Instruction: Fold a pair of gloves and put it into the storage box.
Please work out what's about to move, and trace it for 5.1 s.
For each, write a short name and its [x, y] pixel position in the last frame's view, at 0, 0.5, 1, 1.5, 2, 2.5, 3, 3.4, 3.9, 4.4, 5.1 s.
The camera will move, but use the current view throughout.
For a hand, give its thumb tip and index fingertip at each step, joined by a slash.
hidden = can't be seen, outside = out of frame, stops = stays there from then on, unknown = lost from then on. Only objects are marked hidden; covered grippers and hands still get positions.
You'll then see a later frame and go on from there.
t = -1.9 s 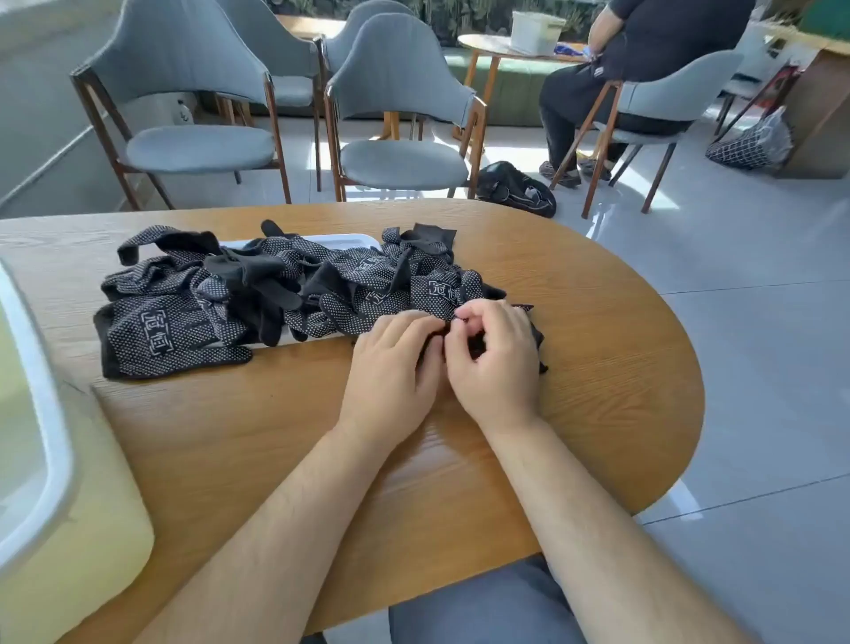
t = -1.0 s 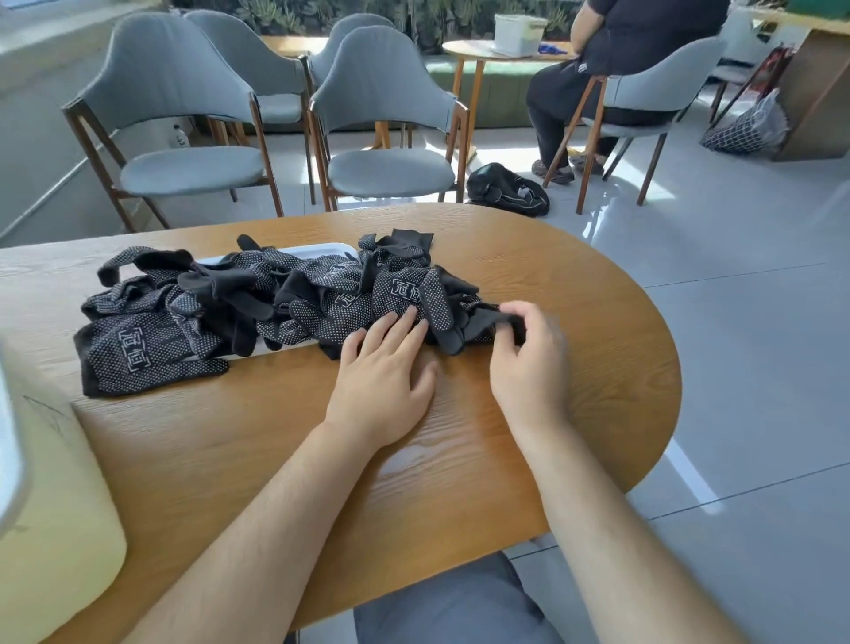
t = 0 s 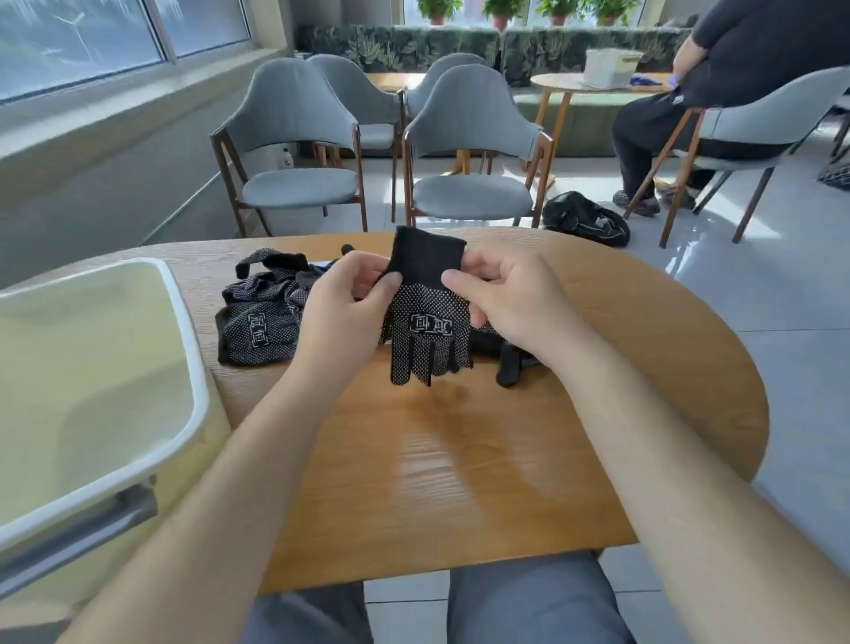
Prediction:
black dotted work glove: [428, 305] [413, 405] [416, 446] [419, 452] stops
black dotted work glove: [507, 356] [507, 356] [507, 356] [507, 356] [507, 356] [507, 356] [556, 327] [566, 314] [472, 332] [380, 371] [376, 356]
left hand: [394, 271]/[396, 270] [372, 456]/[384, 448] [425, 438]/[430, 417] [441, 472]/[441, 414] [440, 472]/[443, 422] [464, 405]/[462, 397] [528, 345]/[520, 319] [545, 315]/[516, 273] [436, 277]/[428, 279] [372, 301]/[374, 293] [383, 394]/[379, 389]
right hand: [450, 274]/[448, 279] [442, 455]/[428, 449] [448, 418]/[432, 421] [414, 380]/[400, 377] [417, 384]/[402, 377] [479, 347]/[464, 340] [556, 341]/[546, 325] [566, 325]/[562, 300] [478, 295]/[495, 251] [420, 297]/[428, 255] [431, 374]/[421, 364]

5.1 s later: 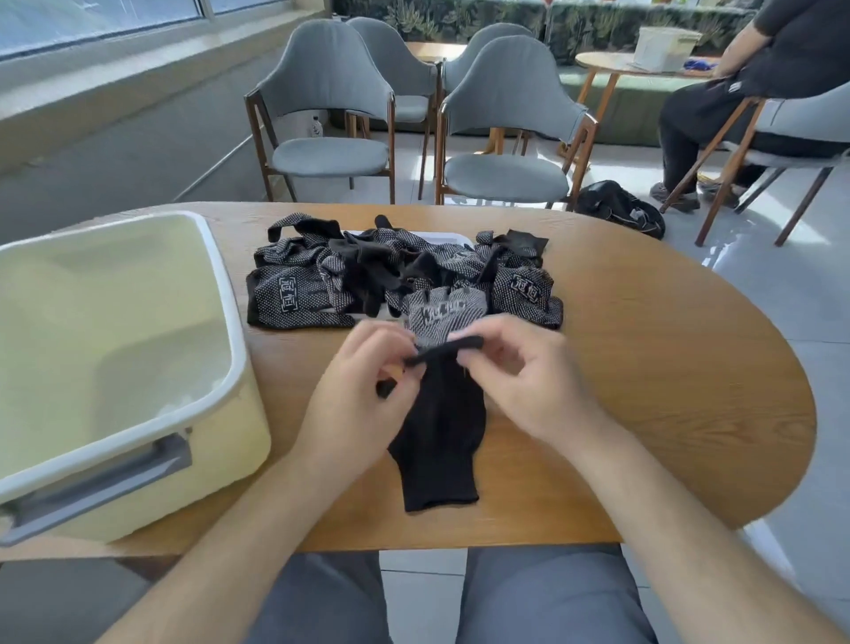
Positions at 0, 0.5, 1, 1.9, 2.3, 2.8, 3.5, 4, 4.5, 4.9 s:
black dotted work glove: [438, 432] [438, 432] [438, 443] [458, 330] [470, 346] [462, 312] [443, 435] [434, 448] stops
black dotted work glove: [444, 321] [435, 414] [439, 401] [460, 336] [474, 352] [466, 293] [446, 424] [428, 437] [423, 433] [431, 428]
left hand: [416, 369]/[413, 363] [430, 500]/[414, 478] [439, 466]/[425, 435] [442, 276]/[436, 289] [445, 278]/[450, 284] [427, 324]/[436, 305] [381, 488]/[416, 489] [381, 354]/[390, 359] [378, 372]/[396, 374] [394, 382]/[391, 363]
right hand: [466, 353]/[458, 341] [456, 474]/[452, 470] [461, 445]/[452, 422] [475, 293]/[480, 293] [487, 293]/[506, 295] [484, 318]/[480, 304] [457, 468]/[462, 468] [396, 385]/[405, 380] [403, 388]/[399, 376] [448, 353]/[442, 343]

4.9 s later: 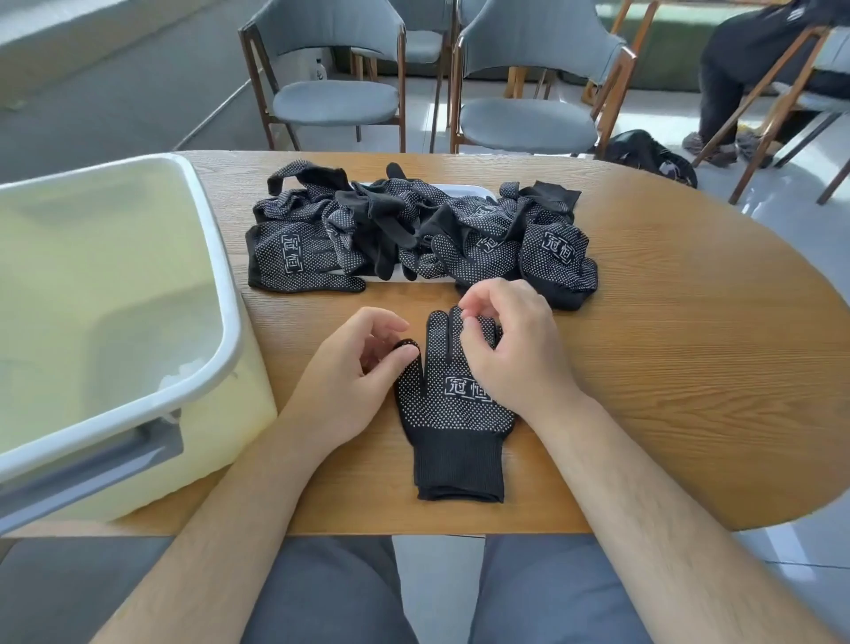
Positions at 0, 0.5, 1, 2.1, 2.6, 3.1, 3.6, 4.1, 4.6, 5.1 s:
black dotted work glove: [454, 414] [455, 414] [462, 415] [465, 413] [466, 414] [467, 415] [470, 415] stops
black dotted work glove: [454, 404] [455, 403] [462, 404] [465, 403] [467, 404] [471, 407] stops
left hand: [411, 351]/[408, 330] [411, 356]/[409, 333] [440, 384]/[444, 361] [438, 383]/[452, 360] [437, 385]/[454, 364] [481, 360]/[469, 321] [476, 361]/[469, 321] [478, 374]/[486, 347] [479, 378]/[486, 354] [478, 379]/[486, 356]
right hand: [470, 319]/[464, 308] [436, 332]/[446, 318] [460, 316]/[457, 290] [450, 310]/[453, 288] [454, 321]/[452, 280] [489, 324]/[490, 313] [483, 317]/[483, 299] [496, 310]/[498, 288] [499, 339]/[510, 330] [510, 332]/[509, 308]

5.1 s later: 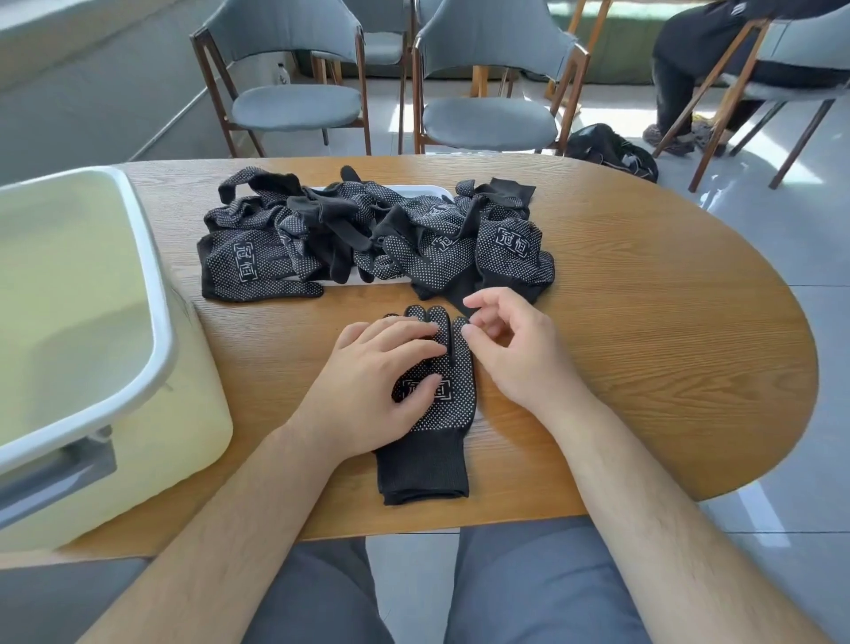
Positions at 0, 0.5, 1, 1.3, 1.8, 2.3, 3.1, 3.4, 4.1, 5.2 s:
black dotted work glove: [432, 417] [431, 408] [425, 409] [427, 392] [427, 396] [429, 394] [430, 390] [430, 389] [428, 394] [426, 400]
black dotted work glove: [436, 405] [428, 384] [422, 385] [426, 370] [427, 372] [427, 370] [425, 368] [424, 365] [428, 380] [426, 386]
left hand: [434, 377]/[442, 353] [468, 456]/[472, 440] [456, 457]/[463, 423] [456, 428]/[463, 394] [455, 445]/[465, 410] [455, 439]/[466, 394] [445, 423]/[469, 387] [444, 427]/[469, 381] [393, 401]/[406, 381] [421, 478]/[408, 446]
right hand: [465, 328]/[463, 305] [446, 317]/[444, 301] [421, 321]/[429, 302] [422, 301]/[430, 289] [433, 313]/[443, 312] [437, 302]/[432, 286] [382, 310]/[417, 296] [399, 288]/[419, 290] [451, 363]/[451, 341] [434, 459]/[425, 403]

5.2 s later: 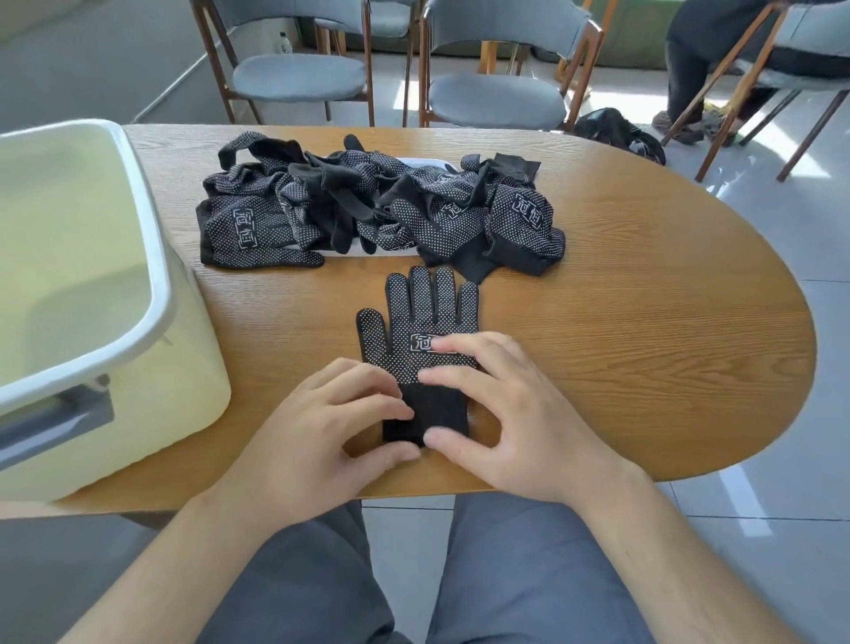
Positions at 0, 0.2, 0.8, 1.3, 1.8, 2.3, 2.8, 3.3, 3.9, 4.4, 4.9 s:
black dotted work glove: [425, 369] [425, 363] [427, 361] [425, 357] [425, 353] [428, 353] [430, 349] [435, 335] [431, 323] [436, 300] [360, 189]
black dotted work glove: [425, 356] [425, 350] [427, 344] [425, 336] [425, 335] [429, 344] [431, 341] [435, 335] [431, 323] [436, 300] [360, 189]
left hand: [418, 444]/[406, 414] [405, 425]/[408, 404] [413, 393]/[402, 380] [403, 351]/[410, 346] [417, 393]/[407, 355] [409, 349]/[414, 332] [418, 376]/[415, 341] [417, 320]/[418, 301] [432, 346]/[416, 302] [424, 281]/[431, 288] [350, 191]/[319, 128]
right hand: [431, 426]/[424, 373] [445, 425]/[440, 401] [453, 392]/[452, 372] [450, 353]/[445, 341] [460, 369]/[449, 346] [452, 340]/[449, 332] [460, 368]/[449, 334] [467, 320]/[467, 312] [454, 299]/[467, 306] [474, 283]/[483, 282] [410, 177]/[404, 131]

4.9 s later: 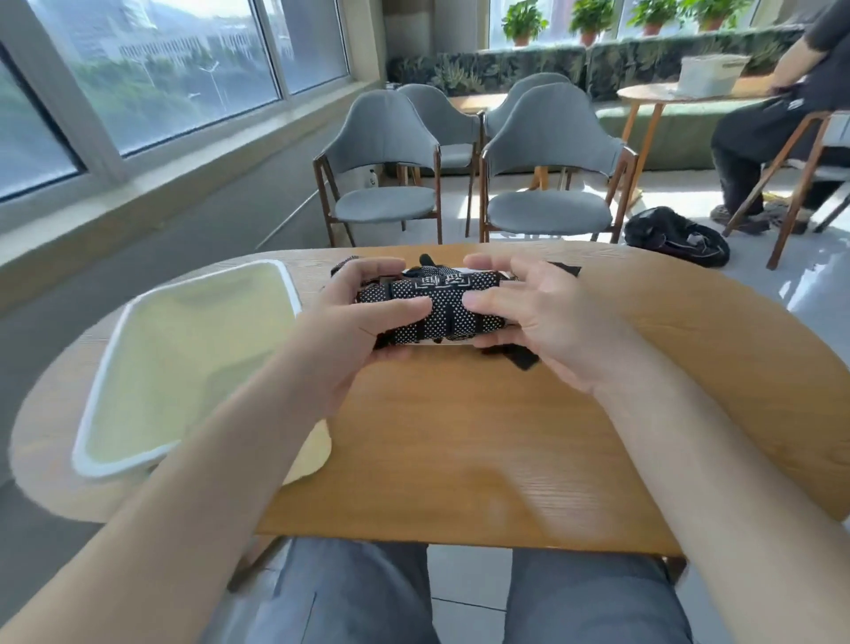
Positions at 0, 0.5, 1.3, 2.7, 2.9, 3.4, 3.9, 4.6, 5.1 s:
black dotted work glove: [433, 305] [197, 306] [239, 370] [237, 364] stops
black dotted work glove: [433, 305] [197, 306] [239, 370] [237, 364] stops
left hand: [427, 307]/[410, 271] [175, 299]/[195, 291] [221, 355]/[215, 357] [253, 267]/[268, 279] [360, 282]/[366, 283] [503, 346]/[509, 356] [501, 339]/[510, 341] [549, 329]/[548, 312] [549, 306]/[564, 280]
right hand: [464, 298]/[461, 269] [226, 299]/[226, 290] [247, 357]/[270, 358] [281, 268]/[278, 282] [389, 279]/[390, 289] [512, 351]/[510, 354] [513, 346]/[508, 347] [568, 327]/[566, 322] [603, 313]/[596, 290]

